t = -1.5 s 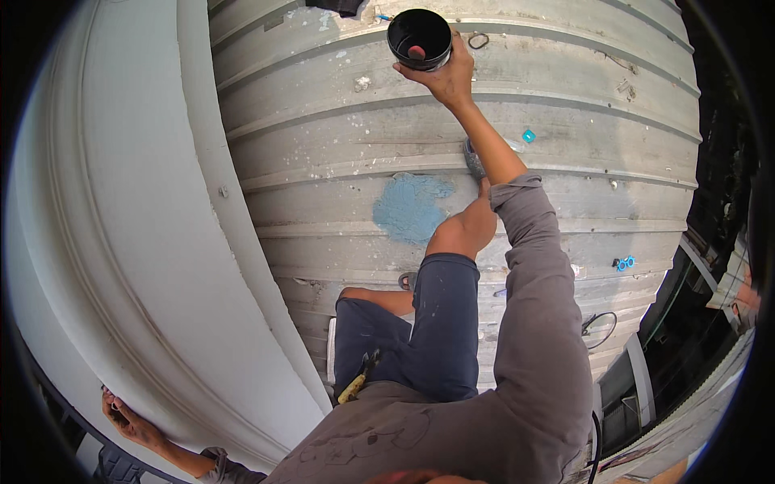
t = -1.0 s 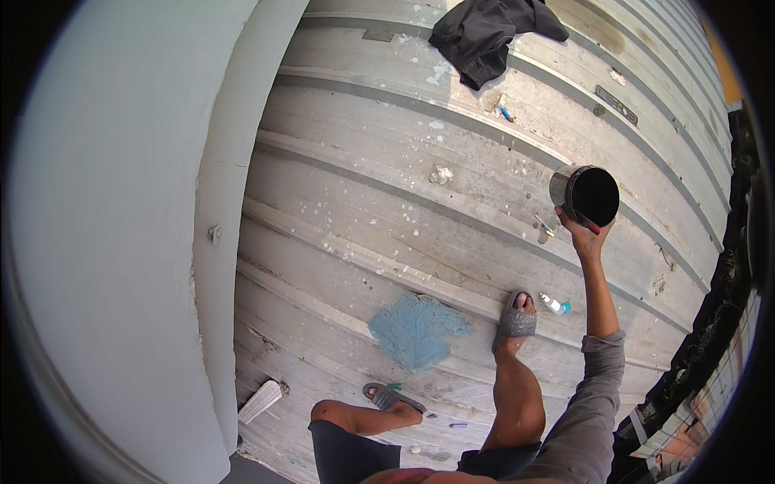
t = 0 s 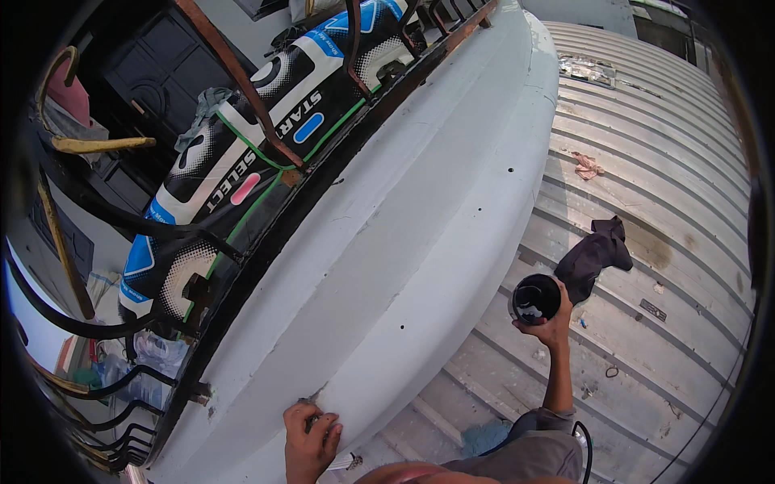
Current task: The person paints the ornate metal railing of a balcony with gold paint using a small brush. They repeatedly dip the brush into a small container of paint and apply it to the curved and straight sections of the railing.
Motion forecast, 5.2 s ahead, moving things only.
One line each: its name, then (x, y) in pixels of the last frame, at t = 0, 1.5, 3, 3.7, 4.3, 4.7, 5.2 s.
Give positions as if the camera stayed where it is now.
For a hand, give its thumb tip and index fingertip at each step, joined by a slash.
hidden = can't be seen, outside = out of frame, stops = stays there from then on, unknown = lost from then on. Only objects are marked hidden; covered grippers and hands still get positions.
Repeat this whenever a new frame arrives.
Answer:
black paint container: (535, 300) (482, 200) (483, 216) (477, 216) (644, 127) (648, 100) (661, 178)
small red-handled paintbrush: hidden (482, 209) (499, 210) (486, 222) (669, 118) (667, 93) (667, 197)
left hand: (341, 428)/(332, 417) (343, 424)/(338, 412) (355, 424)/(348, 410) (99, 280)/(136, 280) (76, 276)/(130, 299) (65, 288)/(116, 324) (59, 286)/(92, 303)
right hand: (515, 322)/(540, 280) (448, 237)/(496, 188) (458, 240)/(489, 192) (452, 247)/(487, 201) (616, 146)/(648, 117) (627, 111)/(653, 95) (640, 194)/(662, 168)

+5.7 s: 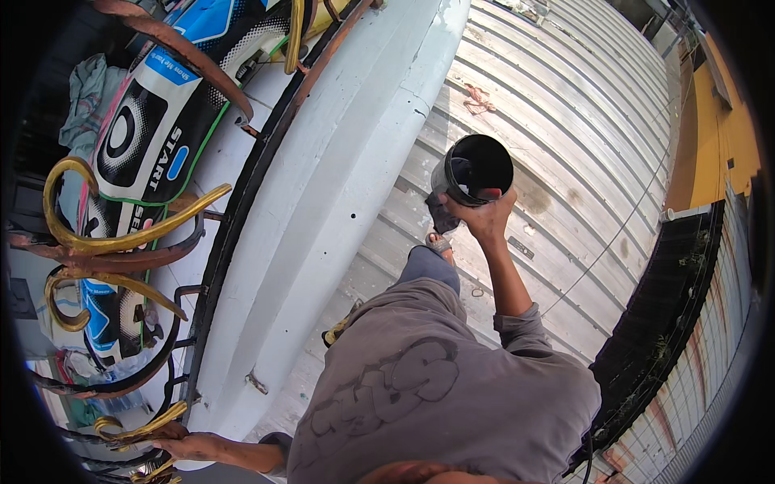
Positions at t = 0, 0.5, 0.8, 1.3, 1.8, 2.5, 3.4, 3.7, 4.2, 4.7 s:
black paint container: (475, 171) (359, 204) (347, 223) (351, 234) (355, 247) (353, 214) (325, 256) (301, 263) (305, 277) (311, 277)
small red-handled paintbrush: (488, 194) (377, 215) (369, 221) (373, 229) (381, 227) (377, 175) (349, 258) (313, 272) (314, 291) (322, 288)
left hand: (151, 443)/(147, 425) (160, 426)/(173, 403) (159, 422)/(181, 415) (155, 423)/(182, 418) (151, 405)/(178, 398) (152, 407)/(168, 399) (217, 440)/(209, 433) (321, 326)/(271, 322) (346, 284)/(314, 269) (347, 284)/(298, 277)
right hand: (441, 196)/(482, 158) (342, 244)/(361, 187) (347, 261)/(350, 198) (352, 271)/(347, 210) (358, 284)/(346, 219) (360, 246)/(354, 189) (336, 294)/(313, 239) (318, 301)/(294, 240) (320, 311)/(292, 246) (398, 9)/outside

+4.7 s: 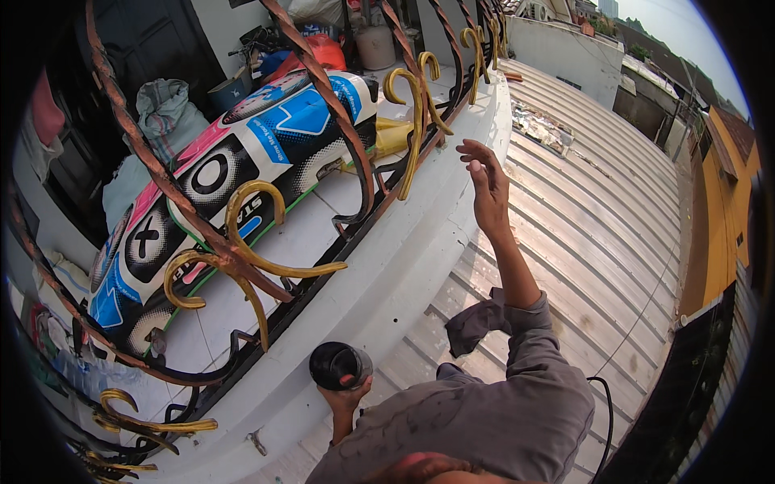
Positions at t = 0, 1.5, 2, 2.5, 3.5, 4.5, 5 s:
black paint container: (339, 367) (400, 389) (387, 398) (393, 400) (395, 382) (325, 373) (330, 377)
small red-handled paintbrush: (346, 379) (410, 370) (392, 378) (401, 380) (410, 362) (328, 377) (341, 379)
left hand: (370, 380)/(328, 363) (434, 400)/(381, 390) (425, 406)/(374, 398) (429, 406)/(377, 404) (428, 388)/(373, 393) (360, 363)/(325, 370) (359, 366)/(323, 375)
right hand: (466, 165)/(460, 146) (388, 113)/(387, 114) (377, 118)/(376, 116) (378, 110)/(378, 107) (414, 91)/(409, 90) unknown

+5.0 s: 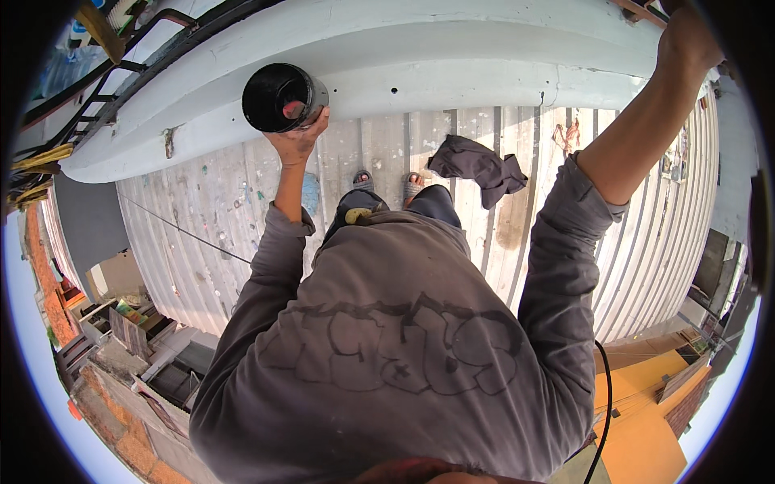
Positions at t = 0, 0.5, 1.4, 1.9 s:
black paint container: (283, 99) (293, 95) (328, 96) (332, 92)
small red-handled paintbrush: (293, 109) (305, 103) (316, 106) (315, 96)
left hand: (323, 107)/(277, 93) (332, 114)/(304, 94) (350, 124)/(298, 87) (348, 126)/(301, 88)

